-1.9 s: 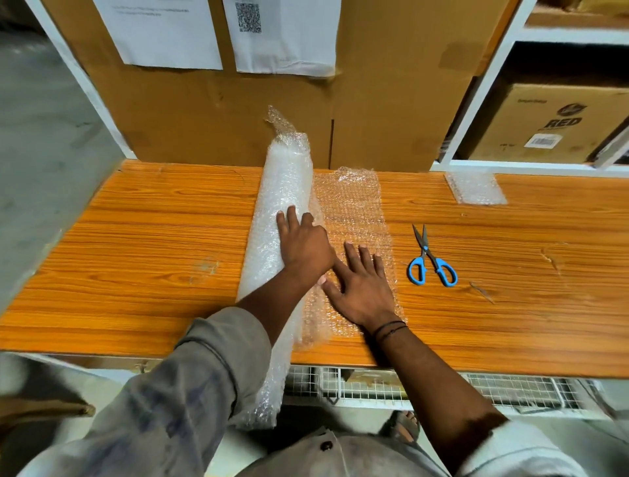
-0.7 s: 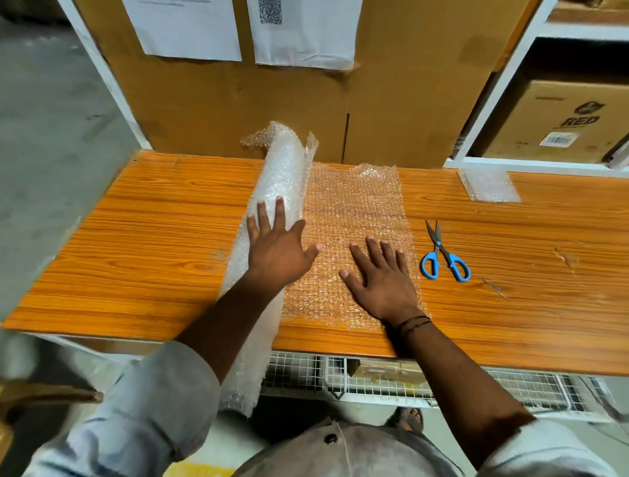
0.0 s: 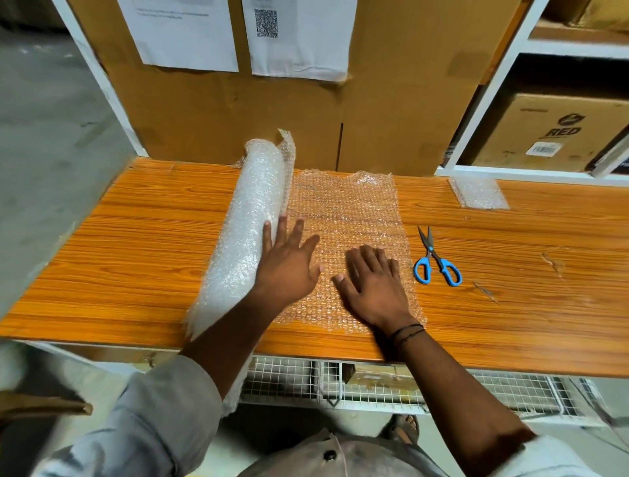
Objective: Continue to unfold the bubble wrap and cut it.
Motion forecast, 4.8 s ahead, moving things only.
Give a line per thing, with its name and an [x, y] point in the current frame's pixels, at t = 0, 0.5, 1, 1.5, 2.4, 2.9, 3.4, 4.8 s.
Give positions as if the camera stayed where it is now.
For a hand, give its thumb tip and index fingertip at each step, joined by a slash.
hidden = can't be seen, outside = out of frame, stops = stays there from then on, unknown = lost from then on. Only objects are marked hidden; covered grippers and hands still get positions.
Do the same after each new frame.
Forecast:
bubble wrap roll: [239, 258] [231, 253] [221, 256] [225, 253] [225, 253] [223, 261] stops
blue-handled scissors: [432, 258] [432, 258] [432, 258] [430, 254] [404, 317] [373, 399] [362, 398] [375, 359]
left hand: [322, 260]/[316, 227] [304, 265]/[278, 236] [289, 261]/[265, 237] [326, 284]/[318, 259] [316, 316]/[320, 311] [327, 330]/[328, 322] [332, 320]/[328, 316] [356, 326]/[358, 318]
right hand: [339, 275]/[352, 248] [340, 283]/[352, 254] [342, 284]/[351, 256] [432, 270]/[442, 272] [408, 322]/[393, 322] [365, 387]/[356, 393] [352, 386]/[351, 402] [362, 347]/[367, 371]

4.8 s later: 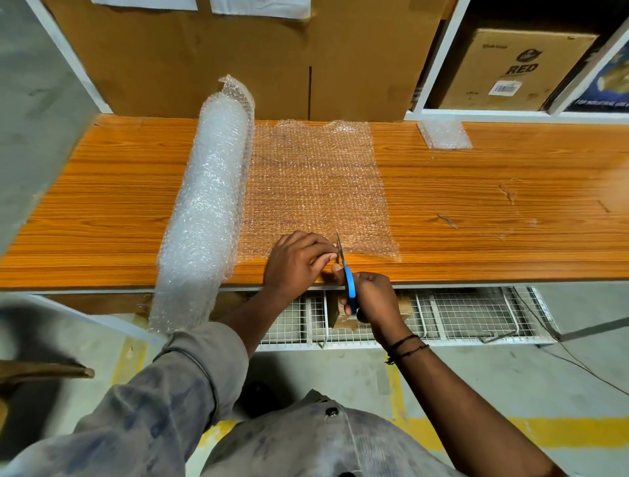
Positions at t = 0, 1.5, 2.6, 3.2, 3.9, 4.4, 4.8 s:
bubble wrap roll: [206, 205] [206, 204] [208, 202] [208, 198] [214, 187] stops
blue-handled scissors: [347, 275] [340, 234] [334, 206] [335, 199] [329, 195] [339, 178] [341, 166]
left hand: [331, 254]/[332, 248] [323, 247]/[326, 241] [324, 242]/[327, 240] [319, 221]/[321, 220] [318, 190]/[316, 187] stops
right hand: [336, 267]/[341, 288] [328, 227]/[332, 250] [321, 201]/[329, 220] [327, 201]/[335, 215] [330, 201]/[336, 217] [332, 186]/[345, 200] [330, 173]/[339, 191]

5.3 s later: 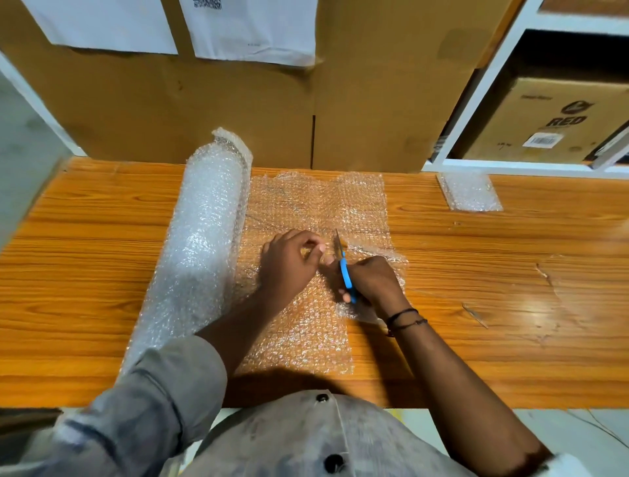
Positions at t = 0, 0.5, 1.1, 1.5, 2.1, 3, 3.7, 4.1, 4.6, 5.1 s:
bubble wrap roll: [195, 256] [198, 238] [197, 238] [197, 238] [197, 238] [198, 237] [198, 238] [199, 237] stops
blue-handled scissors: [343, 266] [344, 260] [343, 245] [343, 242] [348, 239] [337, 237] [341, 221] [341, 206] [340, 193] [342, 186]
left hand: [321, 244]/[319, 240] [326, 228]/[323, 226] stops
right hand: [329, 266]/[339, 289] [348, 266]/[348, 281] [337, 240]/[333, 254] [336, 229]/[335, 257] [337, 226]/[344, 250] [337, 239]/[347, 246] [341, 226]/[344, 234] [331, 206]/[343, 217] [338, 198]/[350, 203] [349, 191]/[349, 194]

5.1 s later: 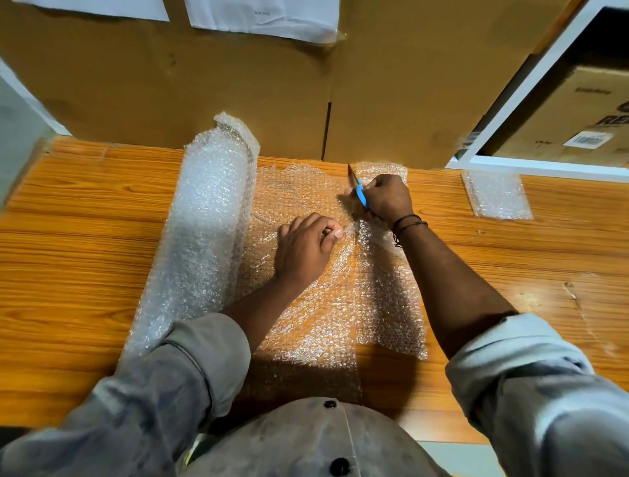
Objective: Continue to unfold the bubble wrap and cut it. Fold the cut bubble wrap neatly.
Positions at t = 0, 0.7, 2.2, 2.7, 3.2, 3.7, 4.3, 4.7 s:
bubble wrap roll: [199, 248] [193, 274] stops
blue-handled scissors: [359, 190] [452, 256] [493, 317] stops
cut piece of bubble wrap: [387, 270] [387, 270] [398, 255] [401, 256] [397, 259] [398, 254] [411, 254] [423, 245]
left hand: [333, 233]/[332, 232] [355, 249]/[350, 238] [379, 291]/[369, 247] [383, 306]/[381, 280] [378, 301]/[382, 294] [371, 284]/[368, 231] [381, 276]/[384, 234] [402, 286]/[399, 250]
right hand: [365, 191]/[365, 196] [437, 263]/[448, 263] [404, 277]/[431, 243] [403, 305]/[406, 280] [410, 322]/[409, 279] [424, 272]/[433, 248] [439, 262]/[457, 238] [416, 286]/[422, 258]

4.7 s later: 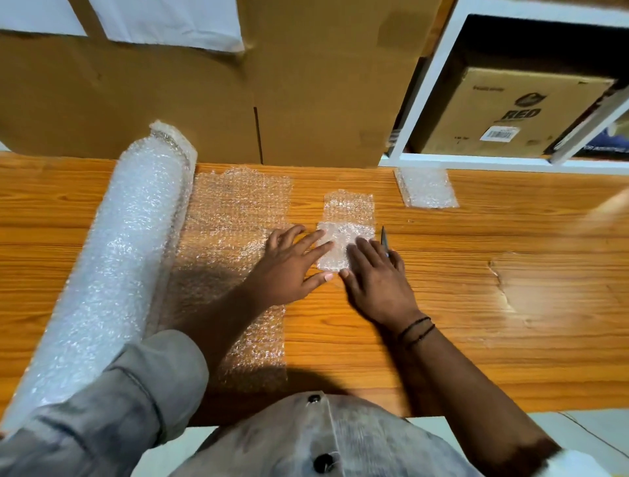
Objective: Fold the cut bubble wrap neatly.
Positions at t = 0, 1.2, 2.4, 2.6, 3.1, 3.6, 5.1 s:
cut piece of bubble wrap: [347, 232] [353, 226] [356, 210] [348, 217] [335, 220] [351, 203] [425, 186]
left hand: [331, 272]/[330, 241] [334, 230]/[314, 190] [330, 226]/[325, 210] [331, 232]/[321, 216] [315, 232]/[313, 213] [337, 210]/[326, 194] [418, 182]/[394, 163]
right hand: [346, 273]/[354, 247] [386, 218]/[394, 207] [348, 238]/[349, 234] [361, 222]/[371, 208] [345, 221]/[356, 210] [353, 200]/[371, 185] [454, 177]/[455, 167]

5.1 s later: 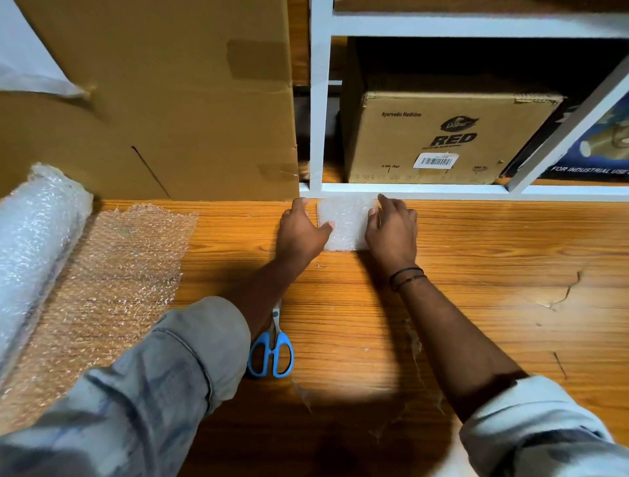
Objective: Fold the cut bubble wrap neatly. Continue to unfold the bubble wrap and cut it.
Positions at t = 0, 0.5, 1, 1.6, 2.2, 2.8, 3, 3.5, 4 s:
bubble wrap roll: [25, 251] [25, 251] [25, 251] [25, 251] outside outside outside outside outside
left hand: [329, 222]/[306, 199] [329, 227]/[333, 198] [324, 233]/[326, 203] [271, 235]/[268, 209] [97, 308]/[102, 277] [45, 351]/[51, 311] [43, 345]/[48, 304] [49, 349]/[51, 298] [9, 343]/[19, 289]
right hand: [373, 215]/[381, 201] [339, 229]/[346, 205] [336, 233]/[343, 206] [279, 272]/[287, 235] [150, 331]/[178, 289] [138, 333]/[138, 306] [155, 324]/[157, 295] [128, 329]/[145, 297] [106, 347]/[153, 297]

